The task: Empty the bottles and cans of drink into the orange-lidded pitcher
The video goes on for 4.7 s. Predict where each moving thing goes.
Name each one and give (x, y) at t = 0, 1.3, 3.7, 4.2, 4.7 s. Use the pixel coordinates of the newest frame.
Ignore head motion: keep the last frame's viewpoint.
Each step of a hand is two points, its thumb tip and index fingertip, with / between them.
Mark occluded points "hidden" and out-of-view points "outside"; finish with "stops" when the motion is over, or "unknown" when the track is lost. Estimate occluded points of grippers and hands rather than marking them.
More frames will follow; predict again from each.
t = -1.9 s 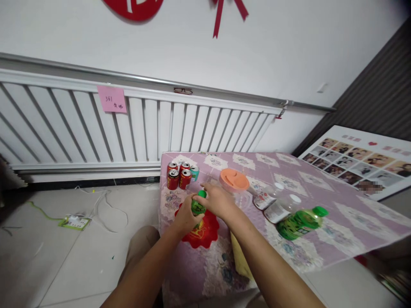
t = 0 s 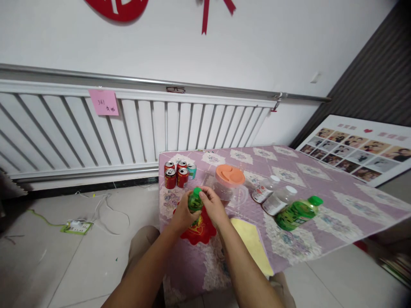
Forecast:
green tea bottle with green cap: (195, 203) (195, 205) (195, 212) (197, 213) (194, 211)
yellow cloth: (252, 244) (252, 244) hidden hidden (259, 251)
right hand: (199, 191)/(196, 187) (208, 204)/(209, 193) unknown

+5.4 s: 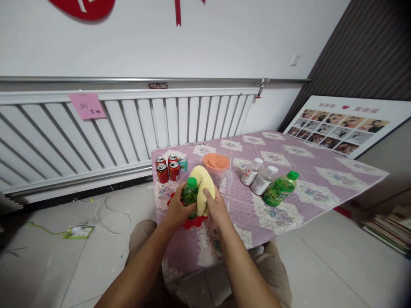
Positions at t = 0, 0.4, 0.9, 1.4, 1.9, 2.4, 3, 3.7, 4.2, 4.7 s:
green tea bottle with green cap: (190, 196) (190, 192) (190, 194) (184, 183) (181, 187) (172, 185) (176, 192) (186, 198) (195, 203) (195, 199)
yellow cloth: (204, 187) (204, 178) (205, 179) (205, 201) (197, 219) (211, 218) (227, 217) (209, 213) (212, 218) (211, 197)
left hand: (196, 204)/(187, 183) (198, 202)/(190, 181) (195, 198)/(186, 178) (187, 183)/(175, 168) (184, 187)/(171, 171) (176, 186)/(162, 173) (179, 191)/(167, 178) (190, 197)/(175, 183) (201, 209)/(190, 184) (204, 208)/(189, 189)
right hand: (203, 188)/(203, 182) (199, 191)/(209, 173) (203, 185)/(205, 175) (207, 198)/(202, 193) (199, 210)/(195, 206) unknown

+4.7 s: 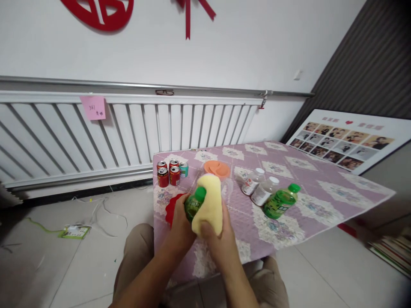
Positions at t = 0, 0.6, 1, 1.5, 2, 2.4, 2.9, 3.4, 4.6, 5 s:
green tea bottle with green cap: (194, 205) (192, 211) (176, 201) (179, 204) (207, 227) (227, 244) (299, 234) (310, 224) (299, 217) (299, 217)
yellow cloth: (209, 204) (222, 206) (241, 229) (226, 234) (245, 242) (245, 242) (245, 242) (245, 242) (245, 242) (229, 235)
left hand: (203, 214)/(188, 195) (198, 215)/(185, 192) (179, 199)/(168, 186) (183, 202)/(171, 188) (211, 232)/(201, 203) (230, 255)/(222, 214) (216, 271)/(225, 255) (213, 267)/(219, 256) stops
right hand: (205, 217)/(218, 197) (223, 206)/(227, 202) (244, 228)/(242, 220) (227, 260)/(226, 234) (209, 255)/(211, 221) (219, 269)/(217, 235) (277, 238)/(286, 237) (291, 226)/(297, 227) (292, 237)/(313, 241) (239, 223)/(241, 214)

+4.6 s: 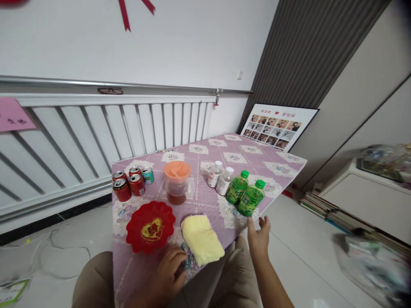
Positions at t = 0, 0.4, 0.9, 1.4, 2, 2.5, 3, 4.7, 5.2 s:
yellow cloth: (202, 239) (190, 236) (200, 235) stops
red soda can: (137, 185) (137, 185) (137, 185) (137, 185) (135, 183) (132, 184) (142, 192) (135, 227) (135, 227)
left hand: (181, 272)/(188, 258) (183, 273)/(189, 257) (180, 267)/(185, 250) (135, 190)/(140, 181) (136, 183)/(140, 174) (136, 188)/(139, 179) (142, 196)/(146, 182) (129, 215)/(127, 207) (136, 226)/(137, 219)
right hand: (247, 216)/(262, 214) (202, 218)/(205, 207) (181, 224)/(181, 219) (180, 224)/(180, 219) (181, 223)/(181, 219) (182, 223)/(181, 219) (181, 223)/(181, 219) (177, 229)/(180, 212) (173, 233)/(173, 225)

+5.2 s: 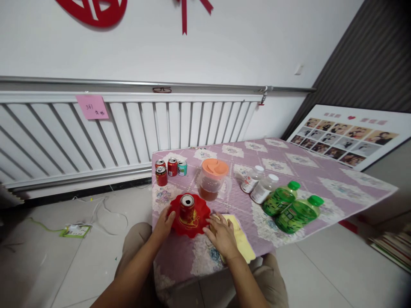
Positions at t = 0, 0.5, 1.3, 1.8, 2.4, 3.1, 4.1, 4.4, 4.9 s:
yellow cloth: (239, 238) (239, 238) (239, 238) (239, 238) (239, 238) (239, 238) (239, 238) (239, 238) (226, 233)
left hand: (173, 210)/(173, 205) (171, 211)/(169, 206) (180, 190)/(180, 209) (179, 190)/(178, 209) (185, 214)/(179, 194) (190, 217)/(187, 195) unknown
right hand: (205, 227)/(205, 220) (211, 223)/(210, 219) (214, 191)/(211, 210) (213, 192)/(212, 210) (221, 213)/(222, 222) (218, 221)/(217, 228) (230, 183)/(232, 182) (230, 208)/(233, 202) (226, 252)/(227, 235)

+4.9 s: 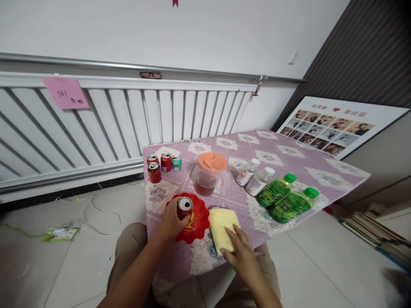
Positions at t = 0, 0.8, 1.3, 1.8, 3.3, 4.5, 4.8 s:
clear pitcher with orange lid: (209, 174) (209, 174) (210, 174) (221, 188) (218, 209) (211, 206) (212, 206)
right hand: (225, 247)/(224, 230) (228, 174)/(225, 180) (226, 166)/(226, 173) (244, 168)/(251, 181) (223, 182)/(233, 193) (208, 180)/(226, 188) (208, 179)/(226, 187)

